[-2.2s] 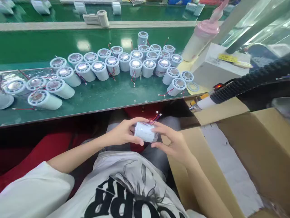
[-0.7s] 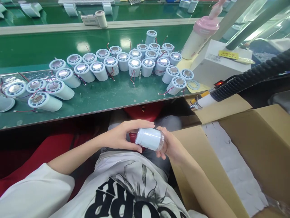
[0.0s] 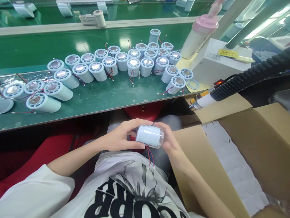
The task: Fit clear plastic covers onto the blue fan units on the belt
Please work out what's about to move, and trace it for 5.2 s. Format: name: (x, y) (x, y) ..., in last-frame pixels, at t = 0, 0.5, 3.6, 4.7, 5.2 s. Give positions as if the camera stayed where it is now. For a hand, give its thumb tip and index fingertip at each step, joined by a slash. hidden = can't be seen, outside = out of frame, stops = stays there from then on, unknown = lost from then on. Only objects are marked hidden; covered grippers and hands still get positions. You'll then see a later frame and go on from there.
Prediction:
light blue fan unit: (149, 136) (150, 140) (143, 29) stops
clear plastic cover: (155, 137) (155, 141) (143, 32) stops
light blue fan unit: (97, 71) (97, 71) (91, 86) (151, 135) (152, 136)
clear plastic cover: hidden hidden (184, 134) (157, 135) (158, 137)
left hand: (145, 149)/(153, 124) (144, 151)/(157, 124) (103, 91)/(95, 84) (149, 148)/(158, 124) (148, 149)/(157, 121)
right hand: (164, 142)/(152, 126) (158, 149)/(153, 129) (195, 131)/(181, 125) (164, 127)/(164, 135) (159, 149)/(159, 130)

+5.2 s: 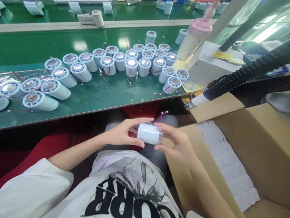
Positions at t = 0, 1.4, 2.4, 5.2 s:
light blue fan unit: (148, 133) (149, 139) (149, 137) hidden
clear plastic cover: (155, 135) (156, 141) (155, 139) hidden
white packing sheet: (227, 163) (227, 163) (227, 163) outside
left hand: (145, 147)/(154, 120) (141, 154)/(155, 126) (144, 150)/(153, 122) unknown
right hand: (155, 146)/(155, 129) (162, 130)/(156, 137) (154, 149)/(153, 134) outside

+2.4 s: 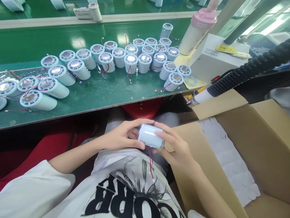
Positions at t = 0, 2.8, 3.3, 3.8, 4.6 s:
white packing sheet: (228, 160) outside outside stops
clear plastic bag of covers: hidden (208, 147) (207, 147) (212, 142) (203, 149)
right hand: (155, 147)/(154, 133) outside (239, 151)/(239, 150) (228, 147)/(228, 151) (239, 138)/(241, 138)

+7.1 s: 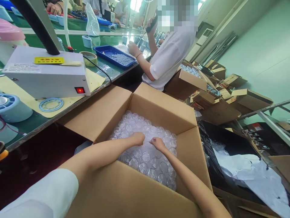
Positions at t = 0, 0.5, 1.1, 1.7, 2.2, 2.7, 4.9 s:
right hand: (149, 142)/(151, 142) (152, 142)/(153, 142) (157, 131)/(158, 131) (154, 129)/(154, 128) (145, 130)/(145, 127) (146, 128)/(147, 126) (149, 160)/(146, 161)

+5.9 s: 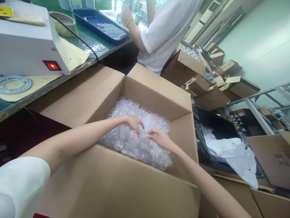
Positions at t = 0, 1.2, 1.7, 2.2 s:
left hand: (142, 136)/(145, 129) (134, 123)/(133, 120) unknown
right hand: (147, 137)/(148, 139) (152, 119)/(153, 115) (153, 114)/(153, 113) (153, 114)/(153, 114)

